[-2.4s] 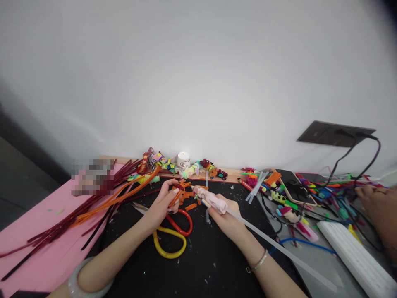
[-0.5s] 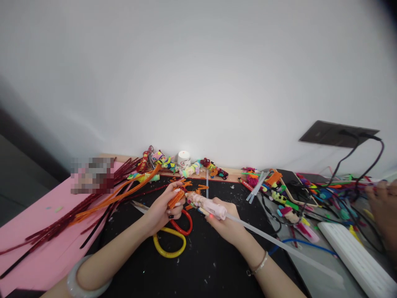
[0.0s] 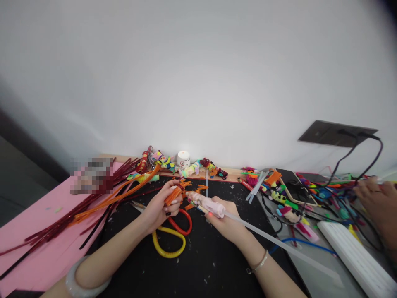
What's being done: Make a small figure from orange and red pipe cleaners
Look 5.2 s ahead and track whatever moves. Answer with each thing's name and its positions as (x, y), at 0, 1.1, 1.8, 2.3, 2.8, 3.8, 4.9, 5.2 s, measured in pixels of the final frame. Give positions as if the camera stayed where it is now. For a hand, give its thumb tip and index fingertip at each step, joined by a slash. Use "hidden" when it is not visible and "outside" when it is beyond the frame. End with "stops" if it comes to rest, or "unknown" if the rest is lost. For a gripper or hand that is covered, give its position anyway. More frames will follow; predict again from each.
pale pink hot glue gun: (208, 204) (214, 190) (215, 193) (221, 194) stops
orange and red pipe cleaner figure: (174, 195) hidden (166, 184) (184, 199) (174, 196) (188, 201) stops
sparkly red pipe cleaner: hidden hidden (124, 205) (170, 210) (187, 213) (231, 257) (233, 266) (231, 266)
right hand: (208, 210)/(211, 213) (222, 196)/(219, 183) (218, 196)/(214, 188) (202, 204)/(196, 204) (232, 185)/(229, 190) (203, 208)/(203, 220) (202, 212)/(206, 223) (202, 214)/(202, 223)

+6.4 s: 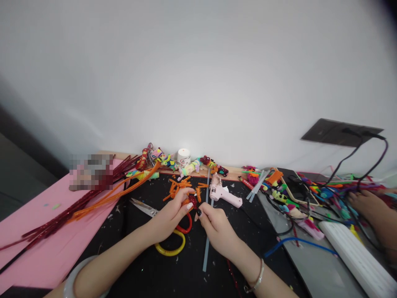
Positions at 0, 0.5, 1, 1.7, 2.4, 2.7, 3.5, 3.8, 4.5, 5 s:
orange and red pipe cleaner figure: (190, 201) (188, 201) (189, 201) (188, 202) (187, 203) (185, 206) (183, 211) (187, 221) (191, 216) (186, 208)
sparkly red pipe cleaner: (228, 262) (217, 256) (214, 256) (216, 256) (216, 256) (215, 256) (216, 256) (219, 255) (195, 169) (233, 194)
left hand: (190, 203)/(194, 193) (188, 198)/(193, 192) (189, 196)/(192, 193) (187, 196)/(191, 187) (188, 197)/(193, 187) (188, 197)/(195, 190) (187, 200)/(199, 192) (193, 212)/(198, 194) (197, 219)/(192, 188) (189, 209)/(193, 191)
right hand: (201, 212)/(199, 223) (200, 212)/(201, 222) (199, 216)/(198, 221) (200, 214)/(199, 219) (200, 214)/(199, 220) (199, 214)/(201, 222) (200, 214)/(195, 216) (199, 214)/(195, 215) (204, 209)/(205, 202) (203, 204)/(201, 208)

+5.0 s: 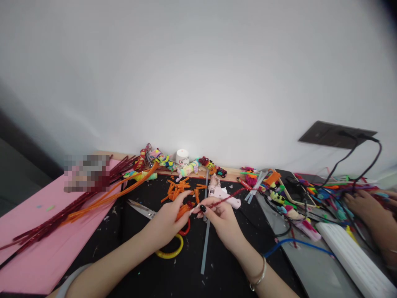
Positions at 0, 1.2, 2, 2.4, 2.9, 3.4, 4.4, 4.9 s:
orange and red pipe cleaner figure: (185, 209) (183, 205) stops
sparkly red pipe cleaner: (232, 195) (236, 198) (242, 203) stops
left hand: (188, 211)/(192, 193) (185, 207)/(190, 192) (186, 204)/(186, 197) (186, 204)/(183, 205) (185, 204)/(186, 196) (186, 204)/(188, 189) stops

